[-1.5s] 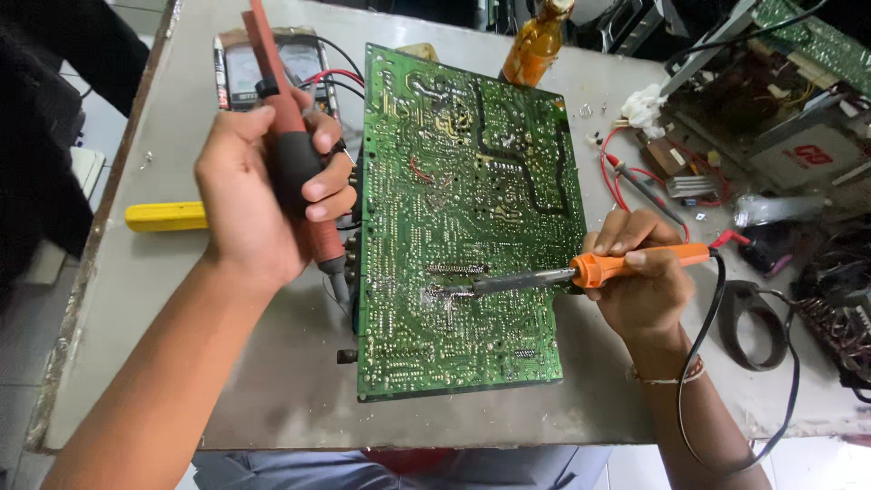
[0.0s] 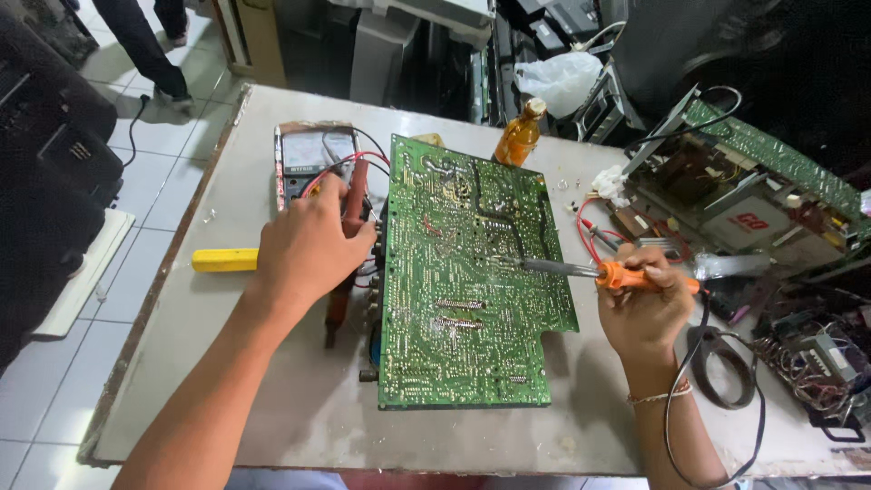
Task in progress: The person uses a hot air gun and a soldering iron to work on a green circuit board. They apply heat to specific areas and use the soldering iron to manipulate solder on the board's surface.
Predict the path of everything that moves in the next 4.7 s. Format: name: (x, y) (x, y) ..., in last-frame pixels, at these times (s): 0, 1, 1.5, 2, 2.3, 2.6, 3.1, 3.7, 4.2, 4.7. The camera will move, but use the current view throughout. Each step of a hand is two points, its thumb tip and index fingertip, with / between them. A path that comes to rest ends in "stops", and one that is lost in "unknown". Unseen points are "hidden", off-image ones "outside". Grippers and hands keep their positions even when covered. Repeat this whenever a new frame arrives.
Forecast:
orange-handled soldering iron: (612, 275) (623, 267) (627, 268) (620, 270) (620, 268) (624, 266) (600, 266) (574, 283) (592, 279) (633, 248)
left hand: (368, 224)/(346, 204) (371, 263)/(387, 220) (379, 271)/(387, 219) (395, 257)/(400, 212) (397, 256)/(392, 216) (397, 258)/(390, 216) (399, 255)/(397, 210) (396, 258)/(393, 213) (389, 256)/(396, 217) (385, 255)/(394, 217)
right hand: (653, 277)/(635, 270) (664, 274)/(645, 266) (669, 270)/(650, 264) (663, 270)/(642, 265) (663, 269)/(642, 264) (668, 267)/(649, 262) (641, 263)/(627, 256) (616, 284)/(603, 288) (642, 278)/(629, 283) (675, 259)/(657, 256)

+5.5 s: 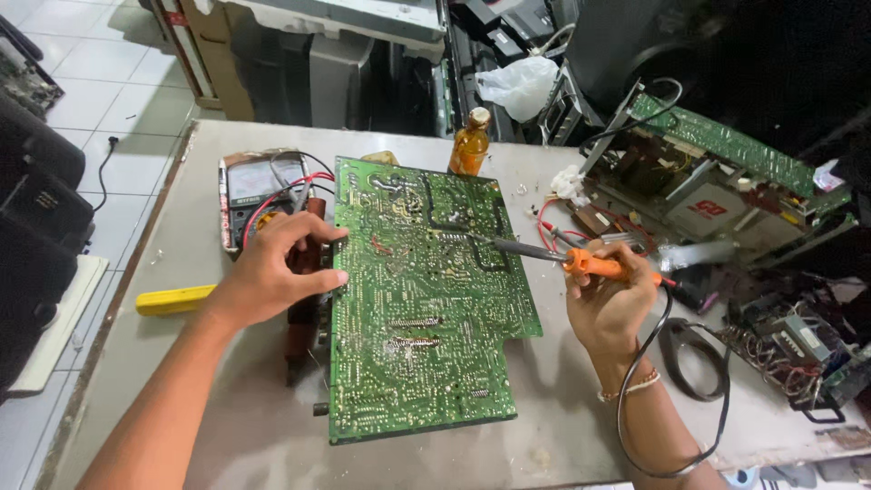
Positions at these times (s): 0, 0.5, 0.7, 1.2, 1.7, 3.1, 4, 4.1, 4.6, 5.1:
orange-handled soldering iron: (578, 261) (583, 258) (584, 258) (551, 291) (523, 319) (540, 310) (532, 332) (527, 338) (512, 354) (499, 361)
left hand: (346, 283)/(340, 239) (375, 285)/(370, 255) (371, 279)/(377, 249) (357, 265)/(378, 248) (347, 248)/(359, 241) (341, 422)/(334, 416) (361, 427)/(349, 426) (360, 423)/(343, 430) (363, 414)/(341, 428) (362, 414)/(340, 428)
right hand: (628, 249)/(603, 259) (633, 251)/(609, 259) (632, 250)/(612, 257) (598, 281)/(572, 286) (552, 330)/(553, 320) (568, 307)/(560, 303) (559, 326)/(553, 321) (552, 332)/(548, 327) (535, 349)/(532, 342) (521, 354)/(516, 349)

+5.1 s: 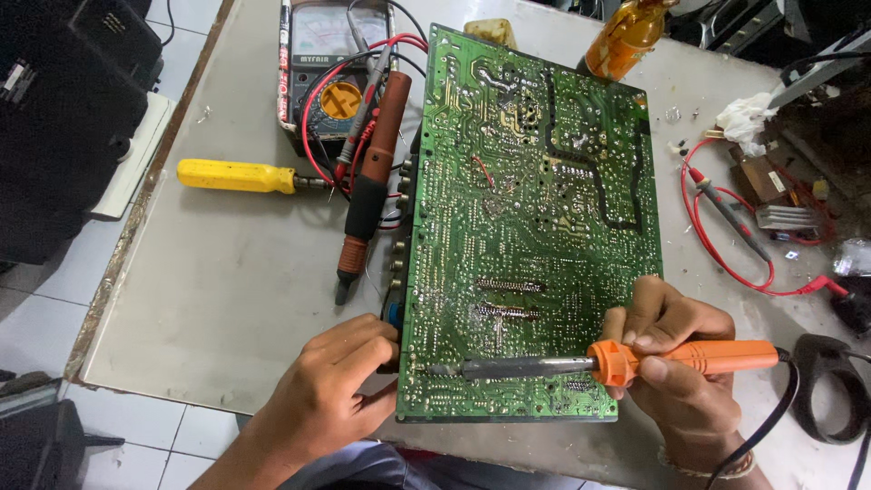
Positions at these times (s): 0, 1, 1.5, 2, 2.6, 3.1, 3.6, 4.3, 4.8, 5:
green circuit board: (531, 229) (524, 236) (526, 241) (516, 244) (509, 250) stops
orange-handled soldering iron: (612, 363) (615, 370) (710, 312) (758, 110) (780, 118) (771, 118) (764, 119) (764, 118) (765, 117) (771, 120)
right hand: (653, 369)/(642, 356) (648, 373)/(654, 370) (750, 327)/(756, 326) (772, 113)/(777, 132) (793, 123)/(794, 138) (783, 124)/(781, 143) (781, 126)/(781, 145) (781, 129)/(781, 145) (787, 129)/(785, 146) (795, 130)/(791, 149)

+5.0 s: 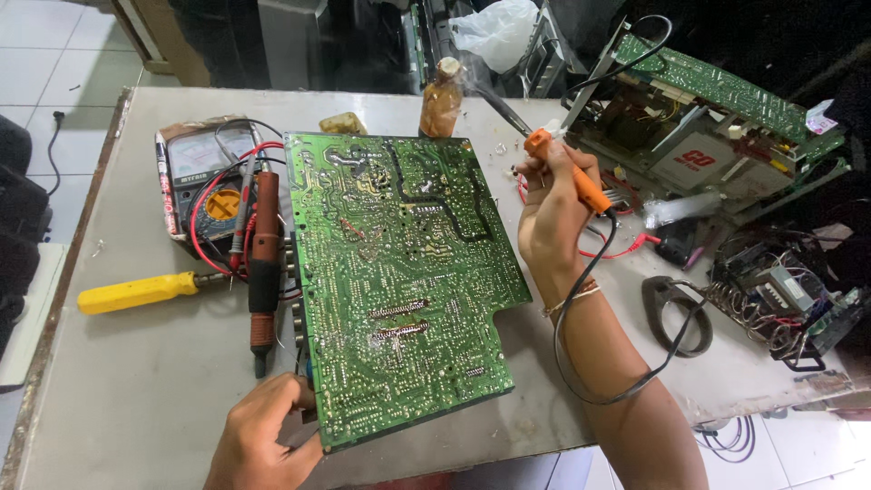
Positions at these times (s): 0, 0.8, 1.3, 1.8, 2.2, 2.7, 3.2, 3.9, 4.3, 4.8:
green circuit board: (401, 283) (399, 270) (396, 269) (391, 271) (390, 276) (386, 277) (386, 277) (389, 269) (396, 270) (404, 266)
orange-handled soldering iron: (539, 143) (482, 322) (475, 331) (480, 326) (473, 331) (471, 330) (472, 331) (479, 342) (503, 396) (590, 359)
left hand: (335, 416)/(313, 419) (341, 417)/(316, 414) (346, 416)/(315, 416) (341, 421)/(316, 417) (335, 418)/(312, 422) (341, 420)/(313, 410) (340, 418)/(313, 413) (340, 414)/(314, 413) (352, 419)/(325, 409) (348, 416)/(333, 376)
right hand: (555, 146)/(559, 158) (506, 312)/(502, 307) (496, 321)/(494, 316) (499, 314)/(498, 312) (492, 320)/(494, 318) (491, 317)/(493, 317) (492, 319)/(494, 317) (500, 338)/(508, 334) (526, 401)/(537, 391) (617, 370)/(621, 367)

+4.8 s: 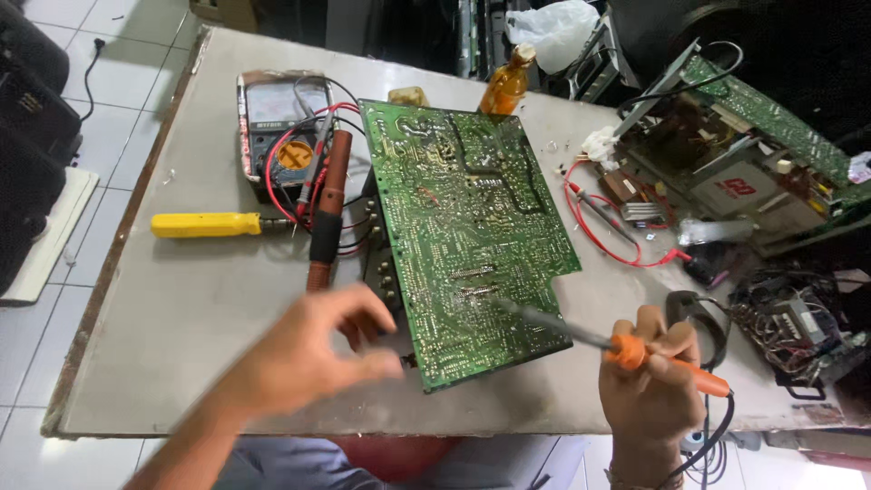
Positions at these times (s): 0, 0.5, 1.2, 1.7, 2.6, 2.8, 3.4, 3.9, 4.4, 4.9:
green circuit board: (468, 240) (468, 235) (468, 262) (430, 248) (478, 250) (487, 249) (476, 215) (379, 187) (353, 192) (348, 194)
orange-handled soldering iron: (627, 351) (638, 339) (649, 332) (611, 311) (647, 273) (639, 267) (652, 251) (551, 194) (554, 221) (564, 194)
left hand: (400, 368)/(387, 330) (421, 204)/(371, 173) (422, 238)/(393, 252) (388, 278)/(361, 316) (347, 271)/(302, 242) (368, 207)/(329, 216) (350, 193)/(335, 183) (226, 210)/(204, 200) (228, 208)/(191, 205) (237, 223)/(191, 202)
right hand: (653, 364)/(657, 363) (660, 352)/(667, 365) (676, 345)/(679, 349) (638, 320)/(641, 332) (669, 279)/(663, 287) (661, 272)/(662, 287) (676, 257)/(671, 274) (574, 188)/(573, 204) (572, 217)/(579, 226) (589, 192)/(594, 203)

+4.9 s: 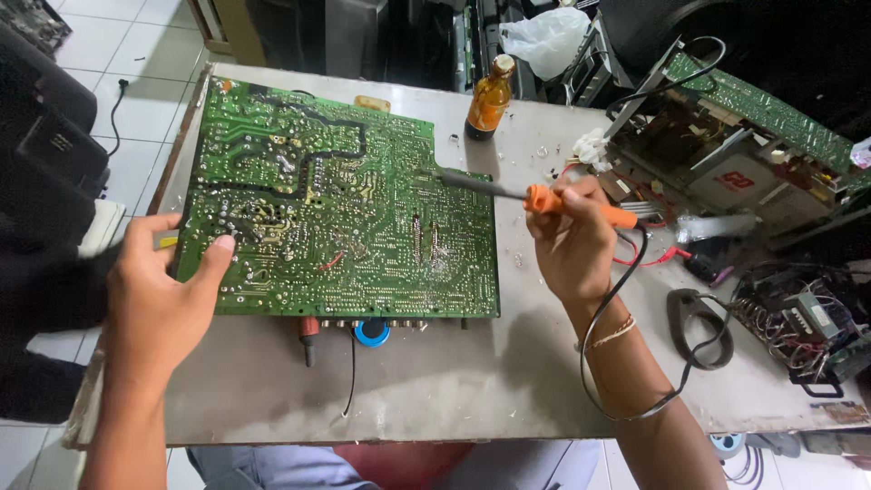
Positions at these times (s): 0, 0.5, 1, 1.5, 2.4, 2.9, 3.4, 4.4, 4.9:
orange-handled soldering iron: (542, 200) (613, 156) (651, 161) (679, 162) (492, 126) (501, 124) (547, 129) (552, 146) (582, 214)
small yellowish flux container: (372, 103) (372, 103) (403, 121) (435, 138) (440, 130) stops
left hand: (225, 244)/(183, 226) (371, 109)/(324, 62) (388, 139)/(357, 105) (447, 137)/(414, 113) (392, 105)/(381, 90) (394, 187)/(390, 143) (394, 233)/(394, 191) (393, 248)/(393, 210) (439, 396)/(445, 390)
right hand: (566, 197)/(571, 208) (638, 160)/(638, 173) (680, 169)/(679, 186) (708, 173)/(706, 189) (491, 112)/(497, 112) (509, 110)/(511, 114) (558, 116)/(560, 122) (566, 143)/(570, 149) (624, 204)/(602, 209)

